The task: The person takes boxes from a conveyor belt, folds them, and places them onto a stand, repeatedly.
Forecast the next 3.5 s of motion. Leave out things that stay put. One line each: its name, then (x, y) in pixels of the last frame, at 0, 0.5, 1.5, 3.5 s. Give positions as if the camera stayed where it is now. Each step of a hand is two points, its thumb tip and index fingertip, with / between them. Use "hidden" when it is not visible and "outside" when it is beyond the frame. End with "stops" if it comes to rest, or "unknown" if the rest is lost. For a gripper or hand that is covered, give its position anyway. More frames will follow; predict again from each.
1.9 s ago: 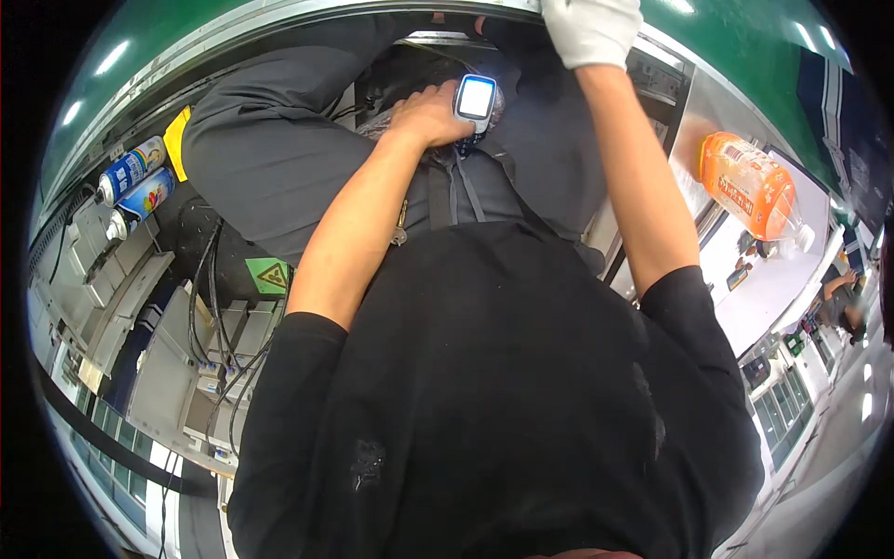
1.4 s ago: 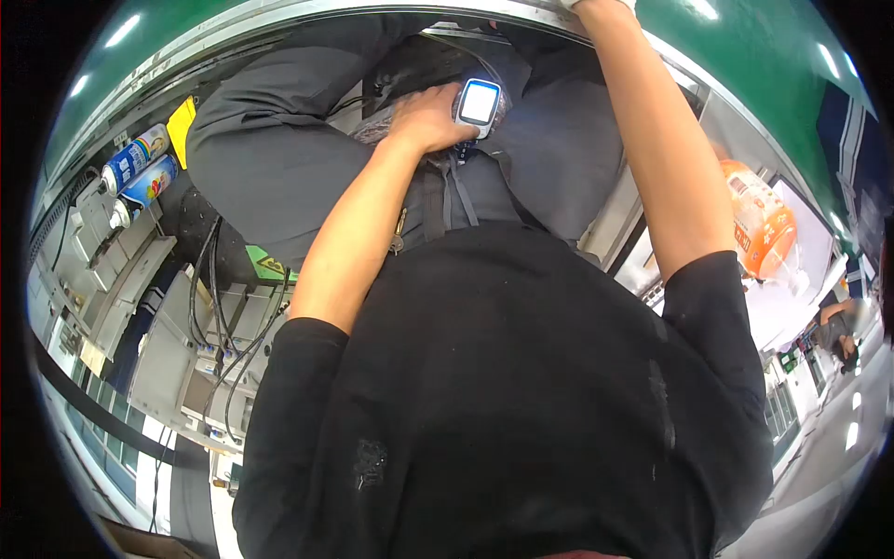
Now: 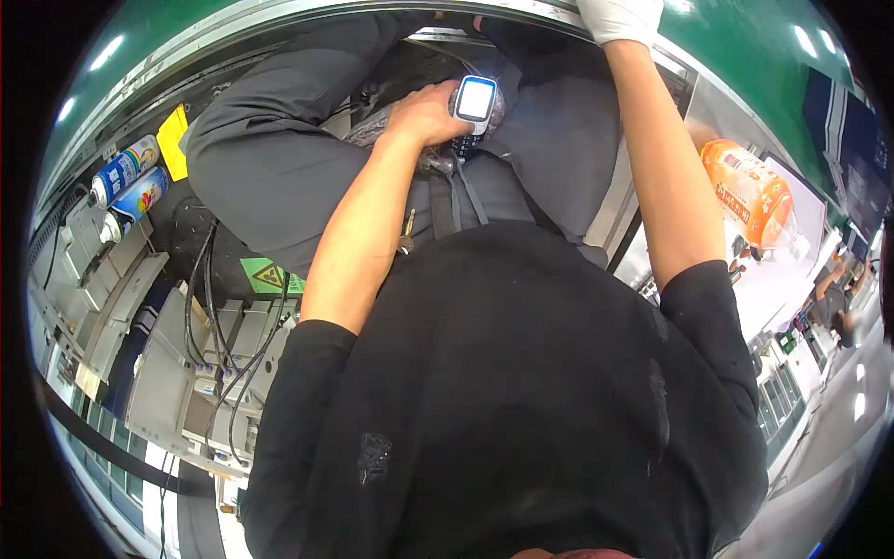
left hand: (462, 129)/(452, 91) (464, 128)/(465, 73) stops

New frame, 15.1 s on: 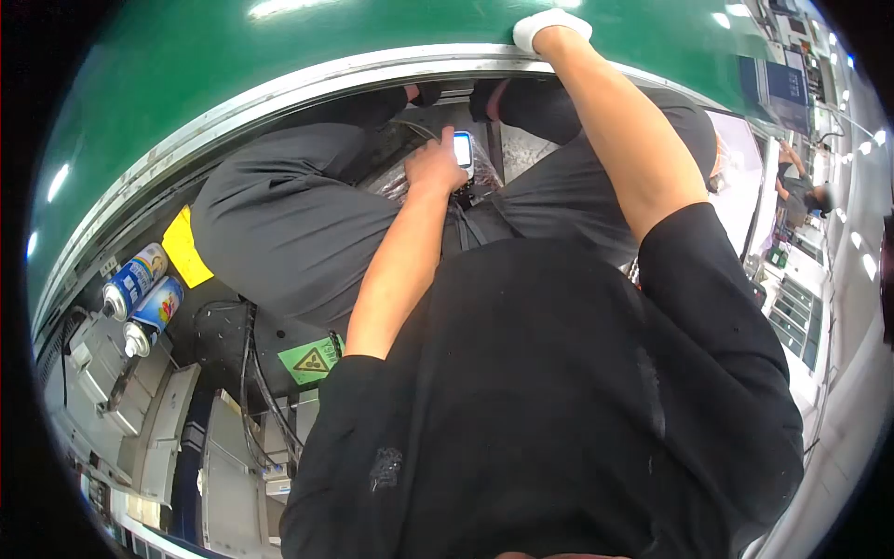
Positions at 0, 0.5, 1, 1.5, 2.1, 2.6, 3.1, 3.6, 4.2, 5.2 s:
left hand: (455, 174)/(445, 133) (457, 177)/(441, 131) (455, 180)/(442, 135) (449, 179)/(444, 132) (435, 59)/(417, 29) unknown
right hand: (527, 26)/(540, 29) (537, 27)/(544, 32) (578, 8)/(575, 12) outside outside outside outside unknown

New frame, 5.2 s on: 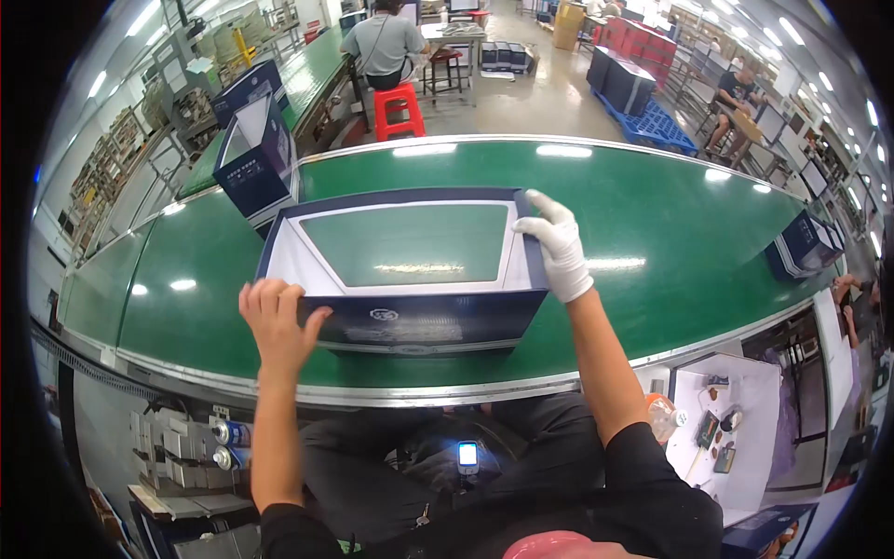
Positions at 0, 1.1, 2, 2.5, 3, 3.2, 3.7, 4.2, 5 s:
navy box with white stripes: (405, 273) (440, 260) (451, 283) (315, 298) (252, 308) stops
navy box with white stripes: (161, 531) (161, 531) (161, 531) (161, 531) outside outside hidden hidden (297, 366)
left hand: (326, 310)/(303, 292) (430, 327)/(435, 309) (389, 297)/(386, 286) (214, 333)/(209, 332) (173, 533)/(170, 534) (166, 531)/(170, 538) unknown
right hand: (525, 234)/(517, 223) (565, 262)/(570, 268) (602, 313)/(598, 319) (443, 270)/(405, 250) (405, 368)/(399, 355) (406, 355)/(402, 343) (407, 341)/(400, 331) (365, 431)/(351, 410) (429, 365)/(421, 372)

